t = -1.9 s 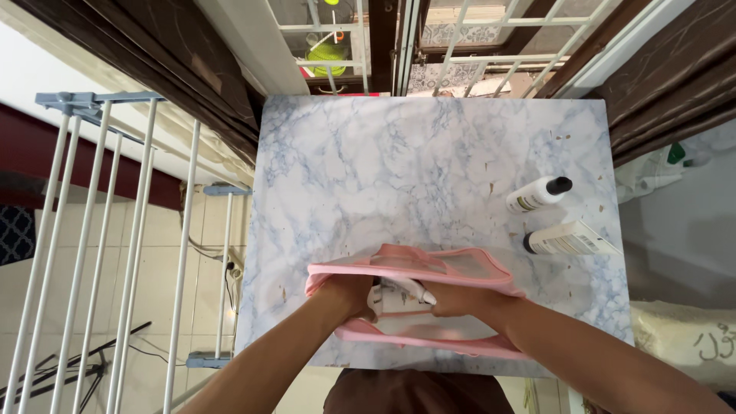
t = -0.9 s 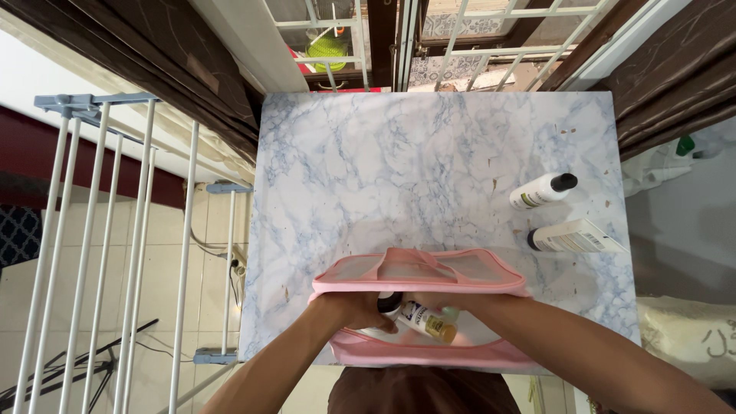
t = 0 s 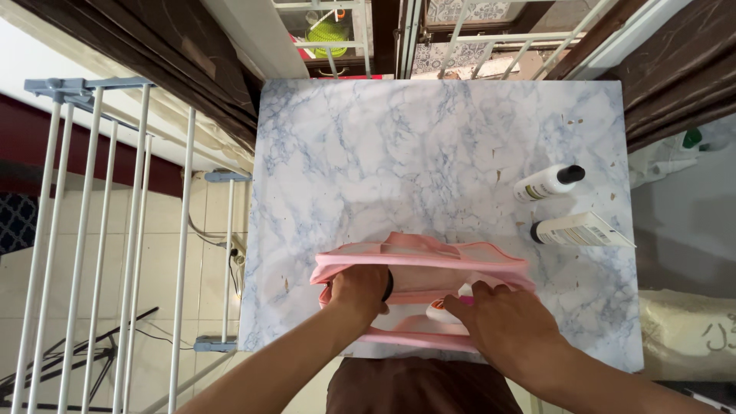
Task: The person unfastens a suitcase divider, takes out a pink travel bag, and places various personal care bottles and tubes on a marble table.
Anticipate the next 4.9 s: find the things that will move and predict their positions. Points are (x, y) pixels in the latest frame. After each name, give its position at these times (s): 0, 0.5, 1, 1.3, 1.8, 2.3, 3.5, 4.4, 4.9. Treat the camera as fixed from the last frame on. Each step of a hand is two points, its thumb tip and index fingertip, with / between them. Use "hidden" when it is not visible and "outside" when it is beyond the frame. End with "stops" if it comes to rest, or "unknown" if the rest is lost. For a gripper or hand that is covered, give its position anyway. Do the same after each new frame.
pink toiletry bag: (421, 293) (416, 294) (427, 296) (423, 282) (447, 282) (447, 282) (447, 282) (447, 282) (456, 283)
shampoo bottle with gold cap: hidden hidden hidden hidden (419, 251) (345, 238) (315, 246) (450, 287) (475, 292)
small white spray bottle: hidden hidden (428, 315) (427, 315) (363, 269) (329, 273) (312, 277) (378, 296) (392, 285)
bright pink tube: (451, 306) (450, 306) (465, 299) (489, 289) (541, 268) hidden (380, 281) (525, 288) (501, 299)
black jar with white label: (384, 283) (376, 285) (364, 279) hidden hidden hidden (385, 294) (395, 279) (403, 266)
left hand: (376, 306)/(366, 290) (375, 314)/(359, 292) (411, 338)/(427, 271) (440, 344)/(456, 266) (399, 305)/(389, 266) (378, 283)/(371, 271) (363, 280)/(355, 266) (404, 302)/(399, 274) (387, 295)/(379, 283)
right hand: (476, 323)/(448, 300) (481, 330)/(450, 298) (476, 327)/(432, 294) (443, 337)/(416, 297) (503, 276)/(496, 263) (402, 307)/(394, 297) (392, 294)/(381, 278) (466, 318)/(468, 273) (481, 313)/(487, 288)

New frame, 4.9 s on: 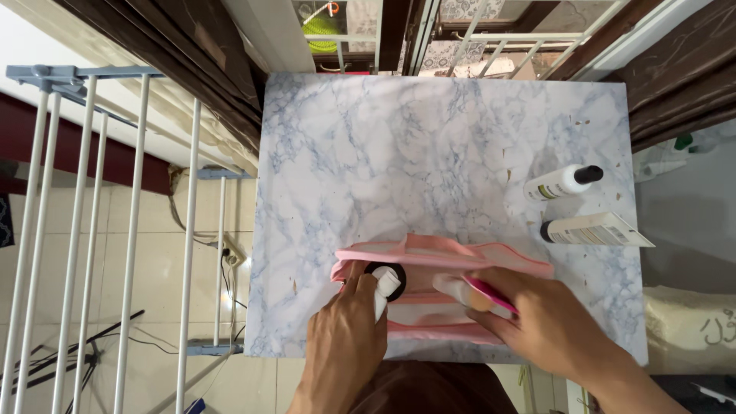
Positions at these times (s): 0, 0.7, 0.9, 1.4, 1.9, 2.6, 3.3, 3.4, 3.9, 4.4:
pink toiletry bag: (443, 287) (459, 285) (453, 288) (433, 300) (432, 282) (417, 301) (399, 302) (399, 303) (401, 312) (401, 312)
shampoo bottle with gold cap: (465, 292) (434, 286) (432, 297) (423, 311) (419, 297) (438, 303) (458, 310) (458, 314) (455, 312) (436, 308)
small white spray bottle: (383, 293) (391, 298) (407, 300) (396, 307) (390, 287) (377, 289) (392, 304) (394, 304) hidden hidden
bright pink tube: (491, 296) (448, 281) (442, 287) (436, 301) (457, 249) (400, 276) (481, 308) (480, 318) (479, 318) (456, 311)
left hand: (379, 304)/(370, 292) (396, 328)/(381, 249) (399, 318)/(403, 281) (398, 322)/(393, 305) (393, 302)/(388, 280) (396, 312)/(393, 291) (393, 328)/(385, 303) (398, 321)/(395, 289) (367, 303)/(379, 281) (372, 307)/(387, 279)
right hand: (473, 311)/(477, 286) (442, 305)/(438, 279) (440, 315)/(431, 284) (438, 330)/(430, 291) (471, 285)/(454, 228) (398, 317)/(393, 280) (466, 325)/(465, 296) (460, 331)/(467, 306) (466, 330)/(469, 304) (449, 322)/(447, 295)

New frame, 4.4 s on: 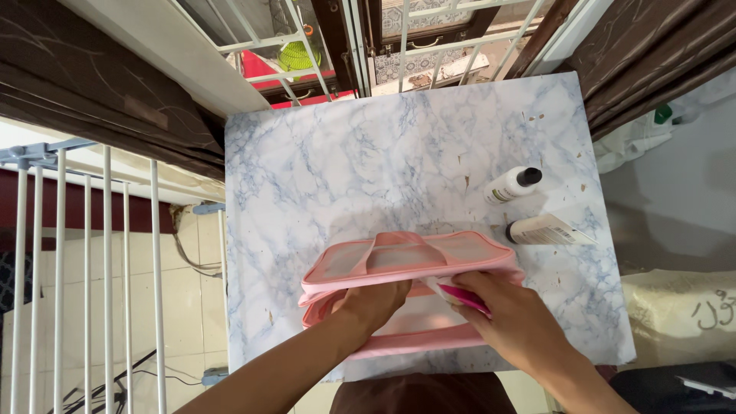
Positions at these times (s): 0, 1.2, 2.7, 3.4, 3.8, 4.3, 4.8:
pink toiletry bag: (412, 292) (412, 277) (448, 277) (431, 272) (419, 264) (409, 290) (409, 290)
shampoo bottle with gold cap: (444, 292) (424, 281) hidden (443, 271) (443, 271) hidden hidden
small white spray bottle: hidden (399, 283) hidden (415, 270) hidden hidden hidden
bright pink tube: (465, 298) (450, 290) hidden (413, 268) (413, 268) (413, 268) hidden
large white tube with black cap: (546, 231) (546, 231) (546, 231) (546, 231) (612, 239) (600, 341) (577, 281)
left hand: (381, 280)/(400, 255) (410, 316)/(393, 283) (425, 337)/(432, 231) (412, 322)/(420, 228) (425, 304)/(437, 242) (478, 356)/(481, 274) (441, 311)/(456, 276)
right hand: (455, 308)/(458, 281) (452, 310)/(450, 274) (438, 272)/(429, 264) (584, 258)/(602, 223) (603, 259)/(623, 240) (555, 334)/(588, 223) (563, 257)/(584, 232)

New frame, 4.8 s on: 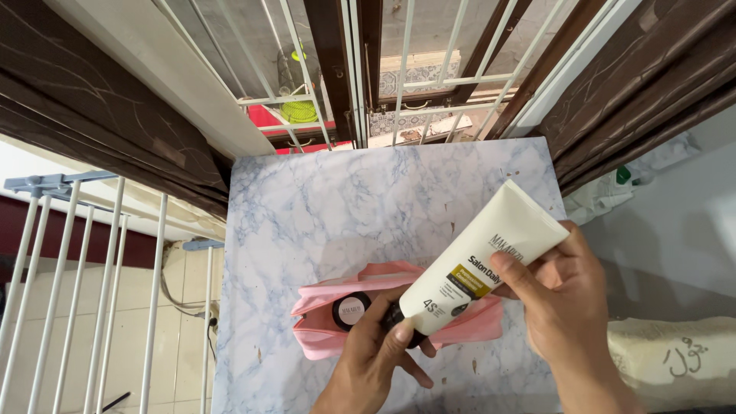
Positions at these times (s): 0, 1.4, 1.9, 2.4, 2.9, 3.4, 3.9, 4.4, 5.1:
pink toiletry bag: (385, 308) (380, 309) (390, 316) (390, 317) (387, 317) (386, 316) (387, 314) (402, 297) (408, 270)
shampoo bottle with gold cap: hidden hidden (418, 318) (417, 318) (414, 316) (415, 317) (414, 310) (429, 285) (429, 285)
large white tube with black cap: (477, 262) (473, 296) (474, 290) (442, 299) (434, 303) (434, 305) (459, 277) stops
white bottle with black cap: (474, 208) (474, 208) (474, 208) (474, 208) (474, 208) (474, 208) (474, 208) (488, 222) (500, 254)
left hand: (411, 323)/(423, 292) (455, 353)/(447, 296) (417, 347)/(412, 327) (412, 342)/(412, 335) (410, 335)/(405, 336) (411, 340)/(406, 337) (409, 340)/(407, 325) (400, 342)/(399, 291) (473, 343)/(457, 271)
right hand: (502, 258)/(516, 235) (492, 347)/(487, 307) (496, 340)/(496, 312) (469, 341)/(457, 323) (462, 336)/(448, 319) (464, 336)/(447, 323) (462, 315)/(453, 292) (504, 238)/(506, 220) (538, 298)/(527, 247)

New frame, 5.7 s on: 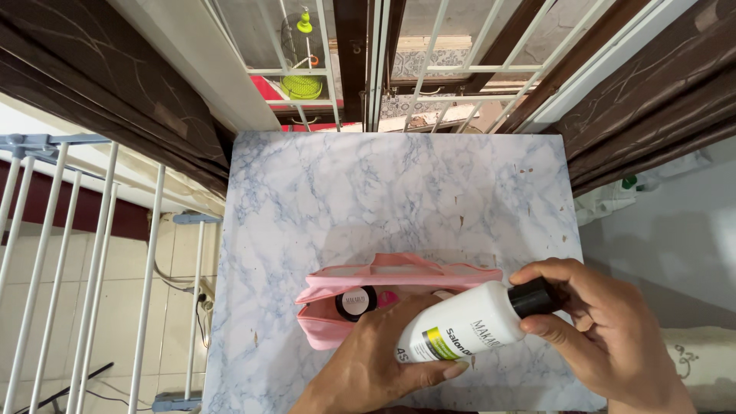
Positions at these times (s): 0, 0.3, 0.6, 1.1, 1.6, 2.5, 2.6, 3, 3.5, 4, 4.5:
pink toiletry bag: (391, 297) (391, 297) (404, 298) (410, 302) (391, 302) (401, 294) (402, 294) (406, 295) (406, 299) (411, 300) (413, 300)
shampoo bottle with gold cap: (407, 311) (407, 311) (407, 311) (407, 311) (407, 311) (405, 293) (412, 293) (438, 293) stops
bright pink tube: (388, 298) (388, 298) (388, 298) (388, 298) (388, 298) (388, 298) (389, 290) hidden hidden hidden (398, 287)
white bottle with black cap: (474, 322) (487, 300) (494, 288) (424, 280) (435, 272) (440, 274) stops
left hand: (459, 378)/(455, 310) (399, 307)/(390, 295) (387, 333)/(382, 289) (401, 363)/(385, 262) (393, 374)/(385, 264) (371, 343)/(360, 292) (369, 346)/(356, 278) (365, 351)/(361, 283) (365, 351)/(361, 282) (369, 352)/(365, 279) (368, 353)/(363, 273)
right hand: (523, 321)/(522, 281) (556, 309)/(547, 267) (541, 315)/(538, 270) (447, 308)/(438, 276) (460, 290)/(450, 273) (420, 310)/(410, 283) (396, 308)/(389, 278) (374, 309)/(372, 304) (358, 308)/(357, 293) (383, 308)/(384, 287) (411, 294)/(421, 292)

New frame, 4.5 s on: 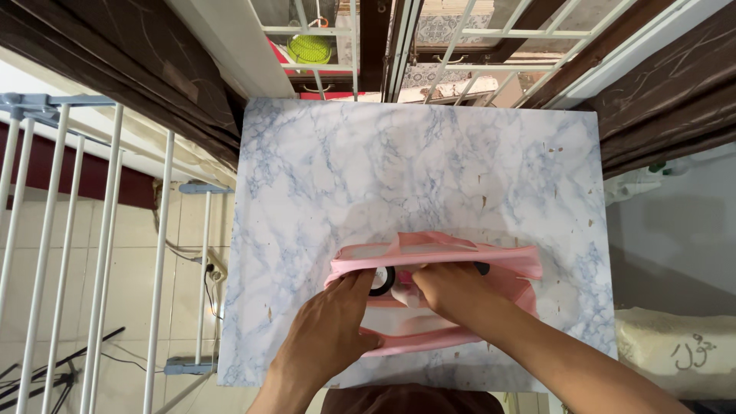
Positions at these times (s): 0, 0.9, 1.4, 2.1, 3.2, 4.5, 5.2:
pink toiletry bag: (432, 292) (438, 302) (438, 302) (438, 302) (444, 294) (418, 307) (418, 307)
shampoo bottle with gold cap: (455, 287) (455, 287) (455, 287) (455, 287) (455, 287) (446, 281) (440, 289)
small white spray bottle: (405, 296) (414, 297) hidden hidden (423, 284) hidden hidden
white bottle with black cap: (480, 268) hidden hidden (484, 276) hidden (492, 279) (494, 299)
left hand: (377, 344)/(374, 262) (396, 323)/(403, 299) (389, 312)/(393, 313) (392, 307)/(400, 307) (396, 340)/(394, 342) (424, 322)/(429, 312) (419, 319)/(426, 317)
right hand: (418, 285)/(428, 283) (441, 293)/(440, 283) (457, 309)/(459, 308) (448, 292)/(442, 278) (489, 305)/(469, 298) (482, 295)/(480, 291) (496, 319)/(490, 314)

